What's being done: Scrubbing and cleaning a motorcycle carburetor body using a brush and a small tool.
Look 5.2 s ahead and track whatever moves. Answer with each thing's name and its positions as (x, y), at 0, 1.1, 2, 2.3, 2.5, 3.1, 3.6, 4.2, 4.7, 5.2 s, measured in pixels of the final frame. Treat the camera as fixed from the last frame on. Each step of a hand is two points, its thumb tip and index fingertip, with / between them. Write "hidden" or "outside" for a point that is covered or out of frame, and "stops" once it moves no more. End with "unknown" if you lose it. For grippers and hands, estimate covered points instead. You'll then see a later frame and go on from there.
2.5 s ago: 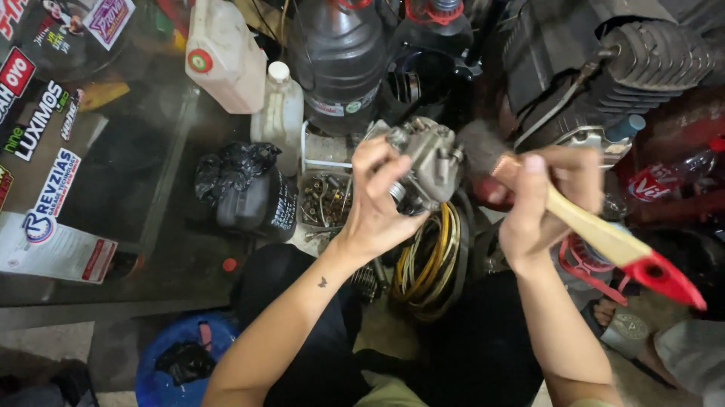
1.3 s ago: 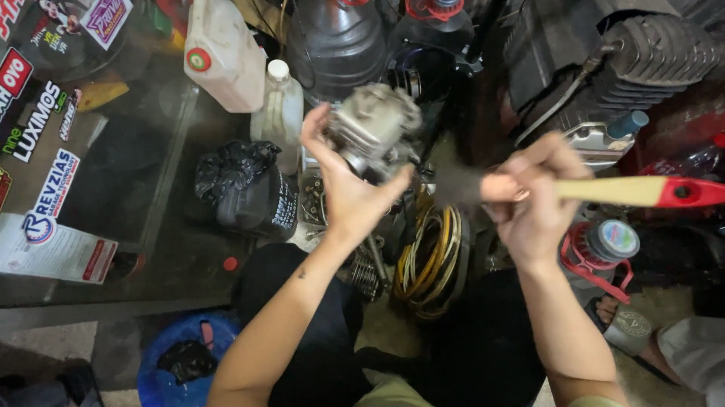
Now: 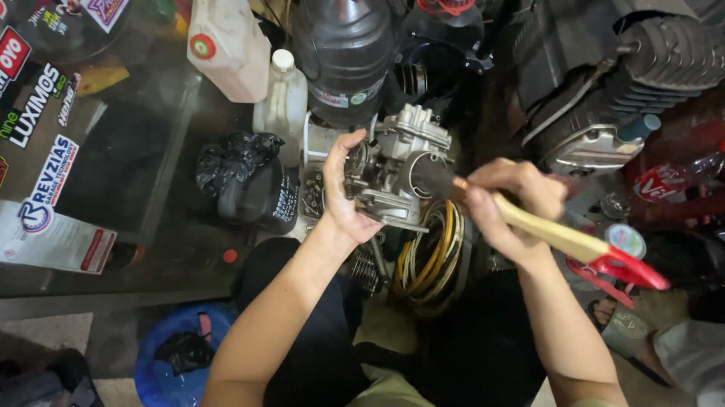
gray metal carburetor body: (399, 167) (404, 183) (378, 153) (379, 155) (378, 154) (377, 162) (389, 161) (383, 152) (382, 155) (391, 165)
wooden paintbrush with red tip: (538, 228) (520, 240) (552, 227) (475, 232) (446, 259) (418, 270) (406, 293) (490, 285) (540, 202) (510, 179)
left hand: (363, 133)/(396, 136) (378, 141)/(396, 151) (350, 124)/(381, 130) (346, 123)/(382, 135) (342, 124)/(377, 140) (346, 125)/(385, 141) (371, 126)/(384, 155) (383, 140)/(365, 140) (403, 162)/(353, 127) (410, 174)/(372, 131)
right hand: (481, 177)/(482, 186) (437, 194)/(441, 209) (476, 177)/(477, 180) (430, 197)/(435, 203) (411, 233)/(429, 232) (394, 239)/(403, 241) (383, 256)/(379, 260) (468, 233)/(460, 245) (478, 166)/(480, 188) (445, 160)/(460, 184)

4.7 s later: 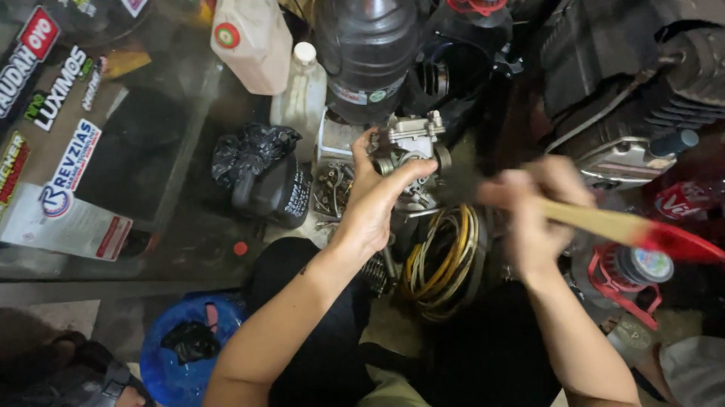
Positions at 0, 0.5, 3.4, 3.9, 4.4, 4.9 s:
gray metal carburetor body: (410, 158) (418, 169) (457, 155) (452, 155) (458, 160) (448, 155)
wooden paintbrush with red tip: (578, 217) (546, 191) (604, 290) (581, 293) (529, 283) (551, 265)
left hand: (435, 167)/(379, 127) (441, 180)/(399, 132) (442, 203)/(460, 162) (425, 201)/(478, 173) (437, 199)/(486, 177) (443, 203)/(465, 156)
right hand: (511, 176)/(512, 198) (477, 167)/(490, 192) (571, 239)/(585, 240) (553, 231)/(541, 229) (501, 214)/(499, 218) (507, 169)/(542, 211)

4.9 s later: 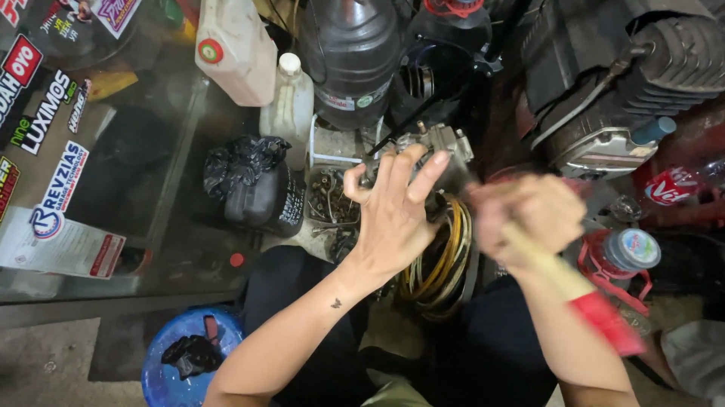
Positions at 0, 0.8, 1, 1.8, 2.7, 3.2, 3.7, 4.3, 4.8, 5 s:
gray metal carburetor body: (428, 156) (402, 153) (401, 169) (427, 189) (434, 190) (451, 196) (453, 188) (424, 163) (412, 157) (421, 157)
wooden paintbrush with red tip: (538, 258) (601, 195) (589, 151) (518, 163) (520, 165) (544, 176) (547, 202) (527, 160) (485, 162) (495, 155)
left hand: (428, 203)/(442, 156) (422, 193)/(346, 102) (423, 182)/(366, 128) (431, 191)/(409, 145) (398, 147)/(422, 150) (410, 158)/(431, 172) (411, 152)/(454, 171) (403, 137)/(412, 155) (429, 149)/(379, 137) (406, 135)/(382, 135)
right hand: (490, 167)/(526, 205) (567, 154)/(542, 168) (548, 129)/(515, 150) (458, 164)/(462, 127) (455, 158)/(464, 133) (478, 166)/(486, 134) (490, 185)/(502, 154) (480, 148)/(476, 111) (431, 178)/(441, 137) (442, 177)/(451, 140)

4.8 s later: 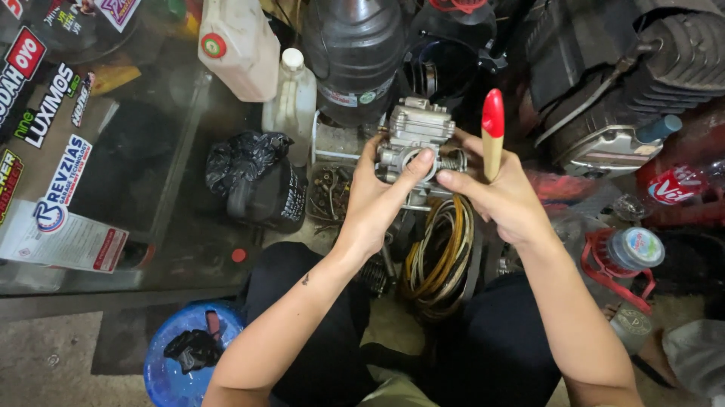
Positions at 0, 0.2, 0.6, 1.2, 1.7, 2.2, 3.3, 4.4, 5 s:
gray metal carburetor body: (418, 153) (427, 153) (429, 158) (429, 161) (427, 157) (428, 157) (430, 162) (439, 149) (447, 157)
wooden paintbrush with red tip: (492, 158) (501, 151) (512, 152) (608, 206) (536, 255) (574, 267) (581, 255) (478, 242) (475, 239)
left hand: (438, 144)/(385, 132) (414, 130)/(388, 130) (431, 140)/(408, 132) (413, 144)/(407, 146) (428, 152)/(409, 140) (432, 157)/(407, 139) (434, 160)/(415, 145) (447, 183)/(419, 149) (443, 183)/(435, 158)
right hand: (436, 174)/(447, 133) (448, 173)/(457, 135) (447, 176)/(456, 133) (659, 210)/(601, 152) (504, 214)/(483, 204) (557, 220)/(527, 196) (568, 227)/(530, 200) (451, 192)/(457, 180) (457, 188)/(459, 182)

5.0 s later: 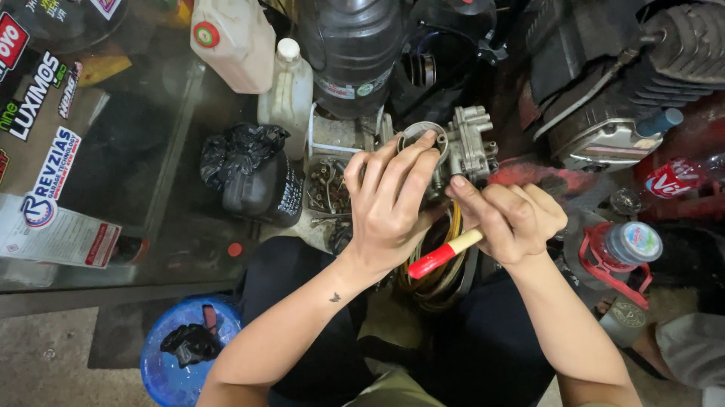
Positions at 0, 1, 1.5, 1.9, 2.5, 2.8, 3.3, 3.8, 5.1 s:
gray metal carburetor body: (446, 151) (448, 152) (447, 152) (442, 147) (439, 168) (443, 169) (436, 155) (431, 160) (457, 194)
wooden paintbrush with red tip: (473, 236) (484, 243) (485, 236) (474, 260) (469, 279) (469, 279) (466, 259) (515, 221) (512, 132)
left hand: (442, 179)/(434, 154) (424, 176)/(436, 156) (447, 179)/(435, 153) (449, 187)/(426, 144) (422, 190)/(428, 187) (437, 201)/(438, 179) (429, 181)/(413, 141) (444, 186)/(400, 138) (411, 150)/(427, 140)
right hand: (456, 184)/(459, 177) (455, 189)/(470, 186) (459, 198)/(471, 187) (449, 214)/(445, 195) (439, 238)/(439, 228) (442, 238)/(439, 226) (450, 215)/(444, 199) (495, 175)/(489, 155) (498, 130)/(462, 136)

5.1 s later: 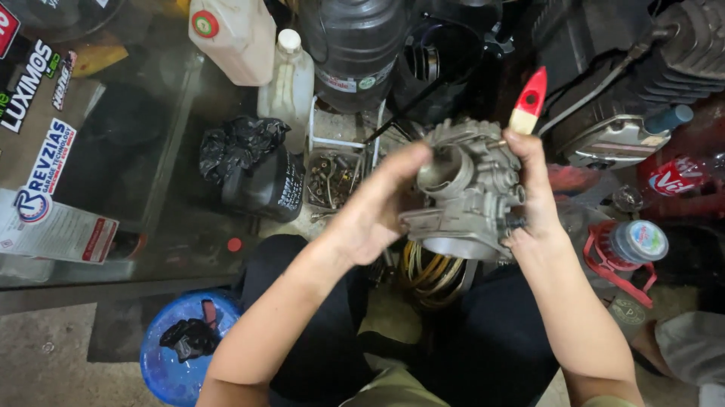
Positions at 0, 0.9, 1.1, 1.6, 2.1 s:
gray metal carburetor body: (464, 190) (457, 183) (456, 184) (437, 186) (332, 149)
wooden paintbrush with red tip: (521, 127) (503, 124) (502, 124) (492, 128) (424, 138)
left hand: (420, 145)/(434, 135) (457, 182)/(423, 143) (457, 183)/(423, 145) (453, 173)/(419, 141) (310, 121)/(344, 125)
right hand: (507, 125)/(469, 131) (487, 118)/(465, 128) (485, 120)/(465, 129) (475, 132)/(448, 160) (417, 153)/(424, 122)

